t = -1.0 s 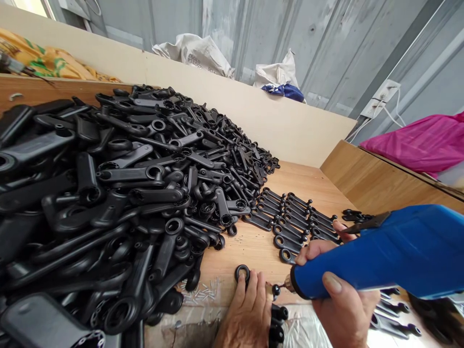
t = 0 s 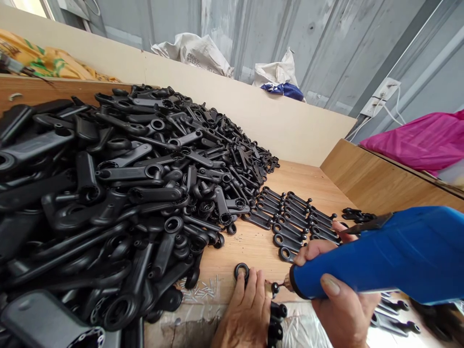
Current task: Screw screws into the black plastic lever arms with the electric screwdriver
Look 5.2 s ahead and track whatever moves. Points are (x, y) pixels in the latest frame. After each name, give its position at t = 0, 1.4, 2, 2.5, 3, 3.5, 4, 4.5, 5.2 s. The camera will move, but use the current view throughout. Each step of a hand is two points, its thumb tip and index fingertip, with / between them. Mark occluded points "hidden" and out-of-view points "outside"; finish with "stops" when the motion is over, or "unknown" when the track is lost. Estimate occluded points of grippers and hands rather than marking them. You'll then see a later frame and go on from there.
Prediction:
blue electric screwdriver: (384, 256) (430, 307) (434, 309) (424, 302) (410, 310) outside (423, 316) (422, 319) (396, 308)
bunch of black plastic lever arms: (270, 309) (268, 316) (268, 315) (268, 315) (268, 319) (269, 323) stops
left hand: (275, 305)/(267, 285) (269, 309)/(267, 282) (273, 311)/(265, 281) (265, 301)/(266, 278) (268, 307)/(267, 280) (276, 321)/(267, 285) (271, 311)/(267, 282) (268, 307)/(267, 281) (273, 317)/(269, 284)
right hand: (325, 272)/(330, 234) (365, 319)/(363, 249) outside/(356, 254) (363, 347)/(344, 256) outside/(315, 291) outside/(377, 267) outside/(357, 259) outside/(350, 270) outside/(312, 329)

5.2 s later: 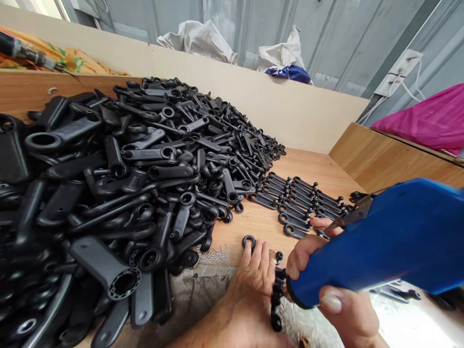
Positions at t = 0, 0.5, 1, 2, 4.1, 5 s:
blue electric screwdriver: (377, 244) (391, 280) (409, 326) (385, 244) hidden hidden
bunch of black plastic lever arms: (275, 286) (274, 288) (274, 287) (276, 287) outside hidden
left hand: (277, 280)/(273, 255) (280, 280)/(273, 254) outside/(277, 256) outside/(286, 258) outside unknown

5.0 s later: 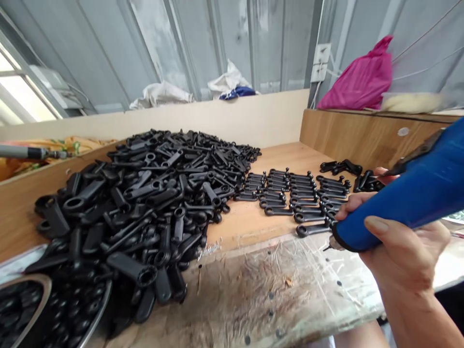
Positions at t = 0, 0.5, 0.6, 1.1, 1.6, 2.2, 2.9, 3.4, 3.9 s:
blue electric screwdriver: (410, 195) (427, 158) (437, 157) (436, 163) (424, 162) (419, 163) (381, 172) (389, 163) (385, 164)
bunch of black plastic lever arms: (310, 216) (310, 216) (310, 216) (312, 212) (316, 213) (318, 215) (313, 242) (318, 244) (320, 246)
right hand: (361, 211)/(376, 195) (363, 169)/(373, 173) (368, 169)/(380, 171) (377, 169)/(388, 172) (375, 169)/(390, 165) (374, 170)/(385, 167) (346, 189)/(341, 185) (344, 186)/(340, 184) (344, 185)/(337, 186)

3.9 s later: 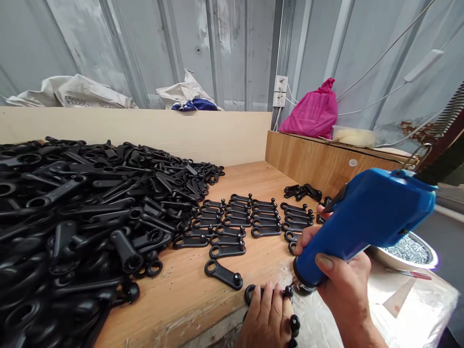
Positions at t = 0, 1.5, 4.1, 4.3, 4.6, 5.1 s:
blue electric screwdriver: (359, 222) (397, 249) hidden (375, 279) (389, 297) (385, 292)
bunch of black plastic lever arms: (289, 320) (289, 324) (291, 336) stops
left hand: (286, 324)/(287, 299) (287, 326)/(287, 296) (298, 336)/(291, 298) outside/(291, 299) outside/(289, 300) outside/(290, 301)
right hand: (313, 250)/(305, 245) (381, 284)/(352, 220) unknown

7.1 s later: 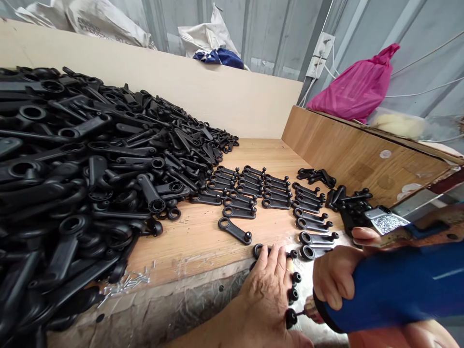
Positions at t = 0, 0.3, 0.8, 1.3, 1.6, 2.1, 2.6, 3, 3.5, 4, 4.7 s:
blue electric screwdriver: (402, 285) (404, 294) outside hidden hidden outside (450, 201) (401, 195) (389, 194) (381, 193) (340, 189)
bunch of black plastic lever arms: (289, 286) (289, 287) (291, 287) (286, 290) outside hidden hidden hidden hidden hidden hidden
bunch of black plastic lever arms: (239, 211) (239, 211) (239, 211) (239, 211) (239, 211) (239, 211) (239, 211) (239, 211) (242, 212) (244, 220) (243, 244)
left hand: (312, 340)/(292, 261) (313, 342)/(292, 261) (292, 289)/(291, 262) (313, 342)/(290, 257) outside/(256, 339) unknown
right hand: outside/(340, 304) (370, 253)/(355, 320) unknown

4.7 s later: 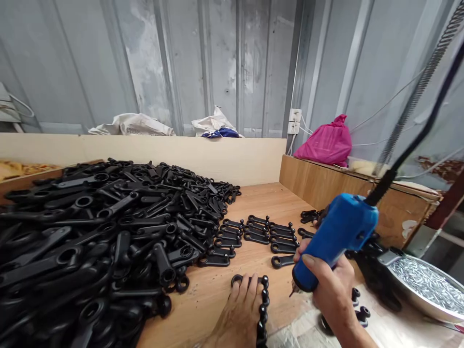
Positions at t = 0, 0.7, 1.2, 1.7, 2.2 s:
blue electric screwdriver: (334, 240) (304, 222) (298, 223) (297, 224) (295, 226)
left hand: (261, 330)/(262, 286) (266, 319)/(266, 291) (266, 318)/(265, 291) (267, 320)/(266, 293) (263, 318)/(267, 290)
right hand: (302, 251)/(304, 246) (276, 237)/(281, 232) (270, 239)/(276, 231) (269, 241)/(278, 224) (264, 246)/(268, 243)

